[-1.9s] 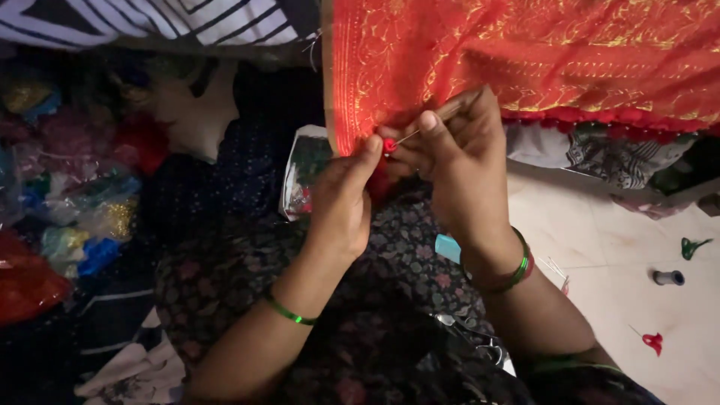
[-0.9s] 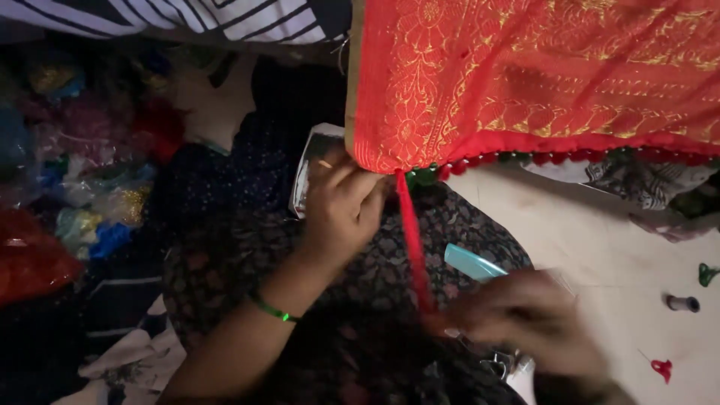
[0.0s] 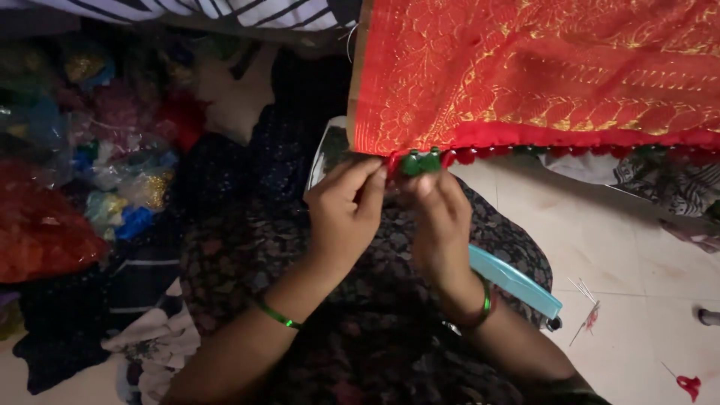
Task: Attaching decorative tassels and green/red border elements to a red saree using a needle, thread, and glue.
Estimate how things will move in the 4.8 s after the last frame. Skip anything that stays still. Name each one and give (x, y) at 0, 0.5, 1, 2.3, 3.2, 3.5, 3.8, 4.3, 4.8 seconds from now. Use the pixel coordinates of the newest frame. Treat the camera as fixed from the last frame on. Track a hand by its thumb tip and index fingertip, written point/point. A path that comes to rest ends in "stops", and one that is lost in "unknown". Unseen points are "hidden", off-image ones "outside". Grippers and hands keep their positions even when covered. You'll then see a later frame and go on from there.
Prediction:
red thread tassel: (393, 166) (393, 172) (395, 173) (391, 188) (397, 186) (398, 186) (398, 189) (400, 182) (396, 182)
left hand: (378, 166)/(379, 157) (378, 176)/(379, 161) (379, 180)/(381, 162) (383, 171)/(388, 164) (388, 178)/(388, 163) (391, 178)/(388, 162) (391, 180)/(390, 163) (389, 181)/(391, 163) (383, 176)/(385, 165)
right hand: (426, 183)/(408, 181) (403, 198)/(416, 199) (395, 181)/(410, 182) (434, 191)/(448, 179) (413, 210)/(418, 206) (429, 199)/(422, 187) (430, 193)/(419, 182) (413, 182)/(419, 179) (354, 307)/(368, 282)

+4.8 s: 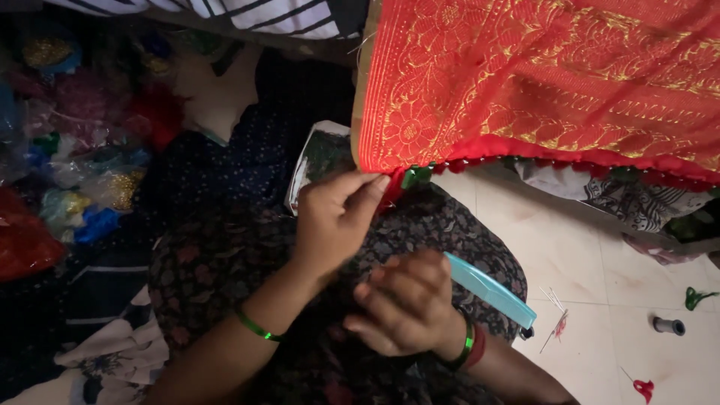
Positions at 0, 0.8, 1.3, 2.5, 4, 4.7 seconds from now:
red saree with gold pattern: (529, 81) (613, 84) (588, 89) (532, 121) (528, 114) (542, 96)
red thread tassel: (393, 189) (385, 203) (406, 219) (392, 212) (388, 186) (390, 201)
light blue comb: (488, 289) (488, 289) (488, 289) (488, 289) (461, 210) (373, 323)
left hand: (379, 182)/(382, 172) (395, 175)/(403, 161) (411, 171)/(413, 166) (383, 179)/(384, 147) (400, 162)/(399, 166) (401, 176)/(404, 170)
right hand: (346, 315)/(363, 290) (399, 192)/(383, 189) (409, 233)/(391, 250) (403, 191)/(387, 191) (484, 216)/(473, 191) (398, 330)/(384, 301)

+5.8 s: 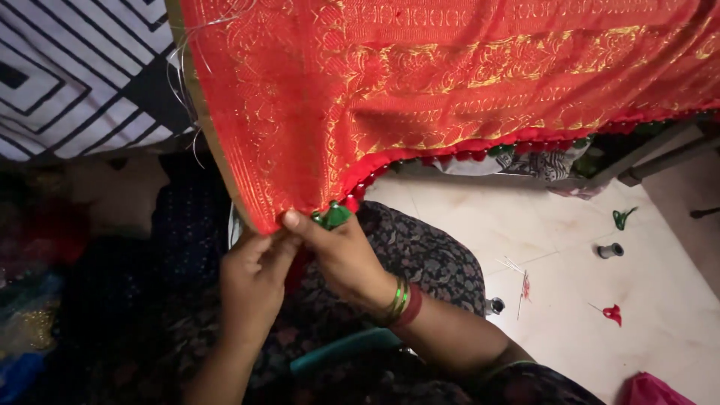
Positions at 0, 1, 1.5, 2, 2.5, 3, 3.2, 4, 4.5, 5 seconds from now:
red saree with gold pattern: (416, 84) (419, 83) (402, 79) (382, 69) (432, 55) (420, 77) (414, 83) (411, 90) (371, 102) (351, 109)
red thread tassel: (297, 264) (295, 246) (275, 256) (284, 232) (296, 257) (290, 255) (299, 260) (298, 268) (297, 256) (288, 243)
thin metallic thread: hidden hidden hidden (292, 139) (250, 188) (291, 295) (292, 291) (296, 273) (305, 270) (312, 254)
left hand: (289, 234)/(294, 221) (293, 233)/(277, 211) (286, 225)/(292, 224) (281, 209)/(283, 209) (285, 214)/(286, 211) (285, 228)/(295, 228) (271, 224)/(275, 224) (297, 233)/(304, 229) (281, 225)/(287, 220) (274, 219)/(284, 225)
right hand: (293, 215)/(283, 197) (301, 213)/(291, 203) (299, 246)/(287, 252) (301, 119)/(302, 124) (254, 184)/(211, 168) (318, 301)/(303, 295) (409, 242)/(403, 241) (317, 287)/(310, 273) (370, 258)/(361, 228) (348, 281)/(338, 264)

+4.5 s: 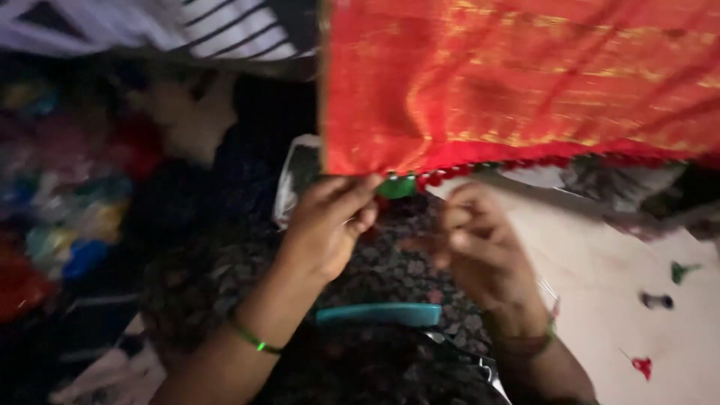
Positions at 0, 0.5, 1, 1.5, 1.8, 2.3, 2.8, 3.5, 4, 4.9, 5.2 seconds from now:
red saree with gold pattern: (501, 81) (480, 83) (518, 55) (548, 48) (533, 51) (509, 67) (544, 84) (513, 85) (510, 78) (543, 85) (540, 91)
red thread tassel: (374, 216) (369, 201) (352, 204) hidden hidden hidden (345, 219) (343, 220) (345, 224) (342, 217) (351, 220)
thin metallic thread: (382, 231) (395, 217) hidden hidden hidden hidden hidden (380, 203) (375, 199) (370, 190) (368, 187)
left hand: (368, 182)/(373, 179) (362, 173)/(369, 183) (369, 183)/(368, 163) (360, 166)/(357, 152) (375, 174)/(371, 169) (362, 183)/(362, 173) (354, 189)/(355, 178) (357, 188)/(362, 186) (362, 187)/(367, 183) (351, 183)/(353, 189) (350, 187)/(354, 180)
right hand: (455, 236)/(453, 205) (427, 252)/(425, 232) (373, 172)/(366, 162) (367, 144)/(365, 137) (385, 147)/(384, 133) (379, 177)/(371, 155) (384, 204)/(380, 194) (440, 212)/(448, 203) (389, 204)/(399, 195) (366, 200)/(373, 182) (407, 220)/(389, 203)

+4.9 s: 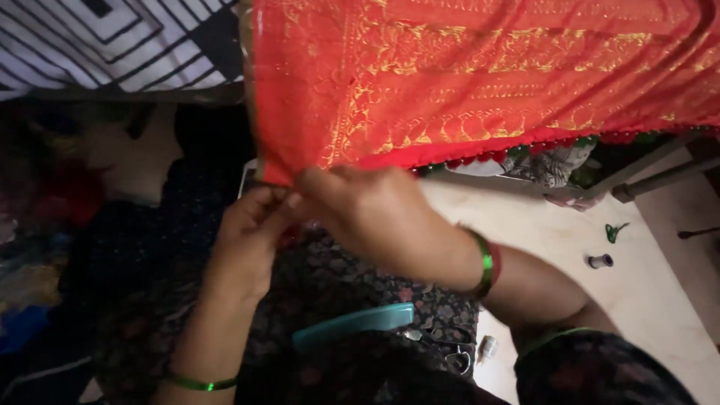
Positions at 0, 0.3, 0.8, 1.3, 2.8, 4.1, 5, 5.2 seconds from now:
red saree with gold pattern: (450, 79) (449, 85) (451, 78) (428, 80) (397, 90) (399, 81) (428, 90) (422, 89)
red thread tassel: (292, 233) (302, 234) (288, 241) (296, 227) (288, 237) (304, 212) (310, 226) (308, 228)
thin metallic thread: (311, 202) (309, 200) hidden hidden (295, 196) (298, 190) (301, 199) (300, 204)
left hand: (295, 198)/(299, 204) (294, 203)/(297, 195) (279, 213)/(271, 208) (294, 197)/(298, 199) (289, 203)/(283, 194) (271, 192)/(289, 194) (311, 218)/(305, 210) (309, 218)/(303, 208)
right hand: (305, 212)/(308, 194) (350, 224)/(329, 211) (263, 192)/(250, 183) (322, 205)/(326, 187) (310, 199)/(302, 195) (315, 190)/(309, 195) (313, 198)/(321, 202) (327, 221)/(322, 209)

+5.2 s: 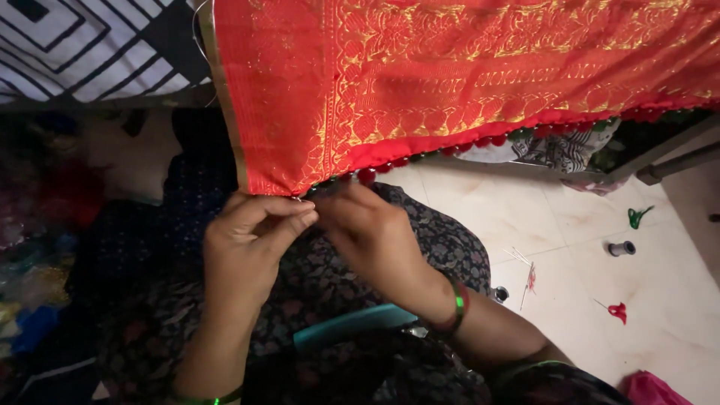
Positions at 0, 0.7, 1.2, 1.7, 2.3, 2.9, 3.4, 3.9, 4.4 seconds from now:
red saree with gold pattern: (428, 73) (431, 77) (411, 80) (396, 74) (435, 62) (424, 72) (411, 74) (375, 84) (371, 85)
red thread tassel: (308, 225) (298, 236) (295, 218) (293, 201) (303, 224) (303, 224) (295, 229) (286, 233) (243, 231)
thin metallic thread: (299, 200) hidden hidden (302, 195) (306, 194) (301, 202) (308, 200) (263, 185) (290, 194)
left hand: (310, 214)/(303, 204) (293, 214)/(286, 211) (298, 216)/(296, 213) (316, 224)/(306, 209) (275, 208)/(284, 182) (272, 200)/(269, 200) (309, 215)/(305, 201) (278, 209)/(280, 207) (288, 211)/(279, 207)
right hand: (328, 217)/(322, 205) (323, 226)/(290, 199) (317, 223)/(314, 208) (319, 200)/(322, 197) (337, 207)/(331, 197) (352, 217)/(325, 206) (337, 221)/(324, 208) (297, 212)/(282, 205) (314, 198)/(298, 185)

